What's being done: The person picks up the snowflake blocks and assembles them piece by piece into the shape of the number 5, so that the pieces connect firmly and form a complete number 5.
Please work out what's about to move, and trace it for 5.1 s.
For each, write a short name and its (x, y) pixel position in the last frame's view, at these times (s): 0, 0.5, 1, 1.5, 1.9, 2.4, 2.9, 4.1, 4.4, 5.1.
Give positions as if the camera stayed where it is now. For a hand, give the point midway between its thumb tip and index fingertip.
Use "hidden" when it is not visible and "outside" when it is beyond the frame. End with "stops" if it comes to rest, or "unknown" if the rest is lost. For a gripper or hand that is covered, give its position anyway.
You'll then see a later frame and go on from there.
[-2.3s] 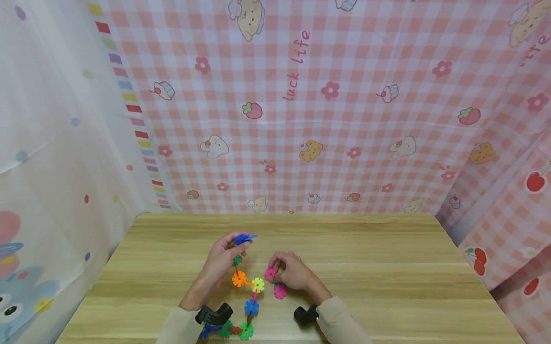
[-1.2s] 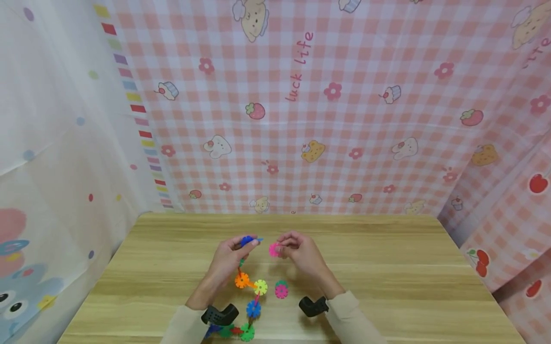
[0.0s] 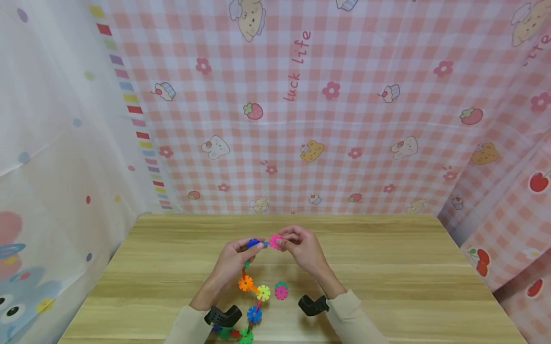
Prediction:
bright pink snowflake block: (275, 242) (276, 243) (277, 244) (277, 246) (276, 247) (275, 244) (273, 245) (258, 234) (254, 233) (251, 232)
left hand: (263, 239) (265, 240) (266, 241) (266, 242) (266, 244) (265, 241) (264, 238) (252, 231) stops
right hand: (277, 235) (278, 235) (279, 237) (279, 240) (279, 241) (277, 239) (277, 237) (285, 268) (280, 281) (278, 286)

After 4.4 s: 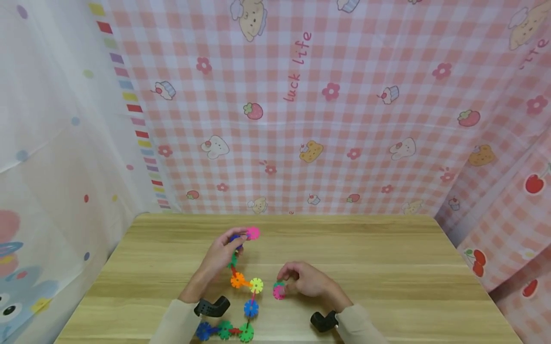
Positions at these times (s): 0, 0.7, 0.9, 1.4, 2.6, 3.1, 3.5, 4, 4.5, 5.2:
multicolored snowflake block chain: (256, 285) (255, 285) (255, 284) (256, 284) (262, 292) (264, 294) (265, 294) (268, 297) stops
bright pink snowflake block: (253, 233) (250, 232) (249, 231) (249, 231) (254, 238) (256, 238) (259, 238) (260, 239) stops
dark pink snowflake block: (279, 292) (279, 291) (279, 290) (282, 285) (269, 243) (267, 240) (270, 241) stops
left hand: (247, 230) (247, 229) (246, 228) (246, 228) (251, 232) (254, 231) (256, 231) (257, 234) stops
right hand: (278, 281) (277, 285) (277, 284) (282, 278) (268, 239) (268, 238) (268, 239) stops

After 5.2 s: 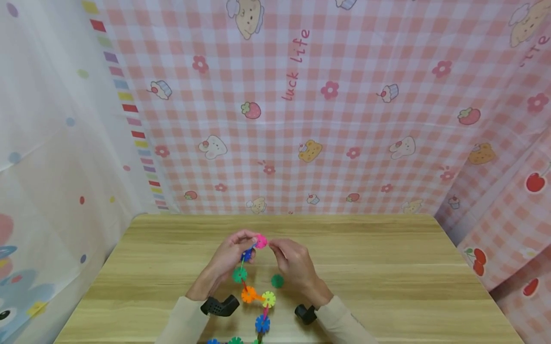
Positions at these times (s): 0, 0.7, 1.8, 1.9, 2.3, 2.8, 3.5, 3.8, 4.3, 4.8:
multicolored snowflake block chain: (269, 299) (269, 300) (265, 295) (264, 295) (261, 293) (260, 292) (263, 289) (267, 289) (274, 287) (277, 288)
bright pink snowflake block: (261, 242) (260, 241) (252, 239) (251, 239) (247, 238) (243, 238) (244, 234) (246, 232) (251, 231) (256, 232)
dark pink snowflake block: (270, 245) (269, 244) (261, 240) (261, 239) (257, 239) (253, 238) (253, 234) (256, 232) (261, 232) (267, 233)
green snowflake block: (277, 281) (277, 281) (277, 281) (277, 281) (277, 281) (278, 281) (283, 275) (283, 262) (282, 238) (279, 230)
left hand: (258, 235) (257, 235) (250, 233) (249, 232) (245, 231) (243, 232) (252, 231) (254, 230) (258, 229) (263, 231)
right hand: (269, 243) (268, 240) (283, 255) (285, 258) (282, 271) (275, 276) (282, 269) (284, 256) (284, 231) (280, 225)

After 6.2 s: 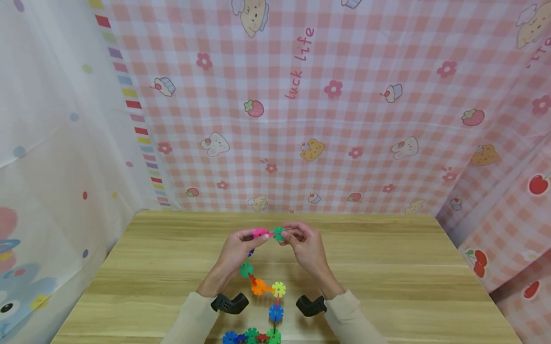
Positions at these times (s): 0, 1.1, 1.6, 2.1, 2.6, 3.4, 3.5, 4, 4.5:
multicolored snowflake block chain: (279, 290) (277, 291) (276, 283) (271, 262) (273, 251) (280, 252) (279, 252) (279, 253) (277, 258)
bright pink snowflake block: (260, 234) (258, 236) (249, 229) (229, 223) (227, 240) (240, 275) (240, 275) (240, 276) (255, 303)
dark pink snowflake block: (269, 234) (267, 236) (258, 227) (237, 217) (232, 231) (240, 264) (240, 265) (240, 267) (249, 294)
green snowflake block: (279, 234) (277, 236) (268, 226) (245, 212) (237, 223) (240, 254) (239, 255) (240, 259) (243, 286)
left hand: (268, 232) (268, 230) (260, 222) (240, 213) (234, 224) (241, 251) (240, 252) (237, 247) (243, 271)
right hand: (281, 228) (279, 228) (279, 244) (279, 278) (294, 258) (307, 239) (307, 239) (318, 266) (327, 244)

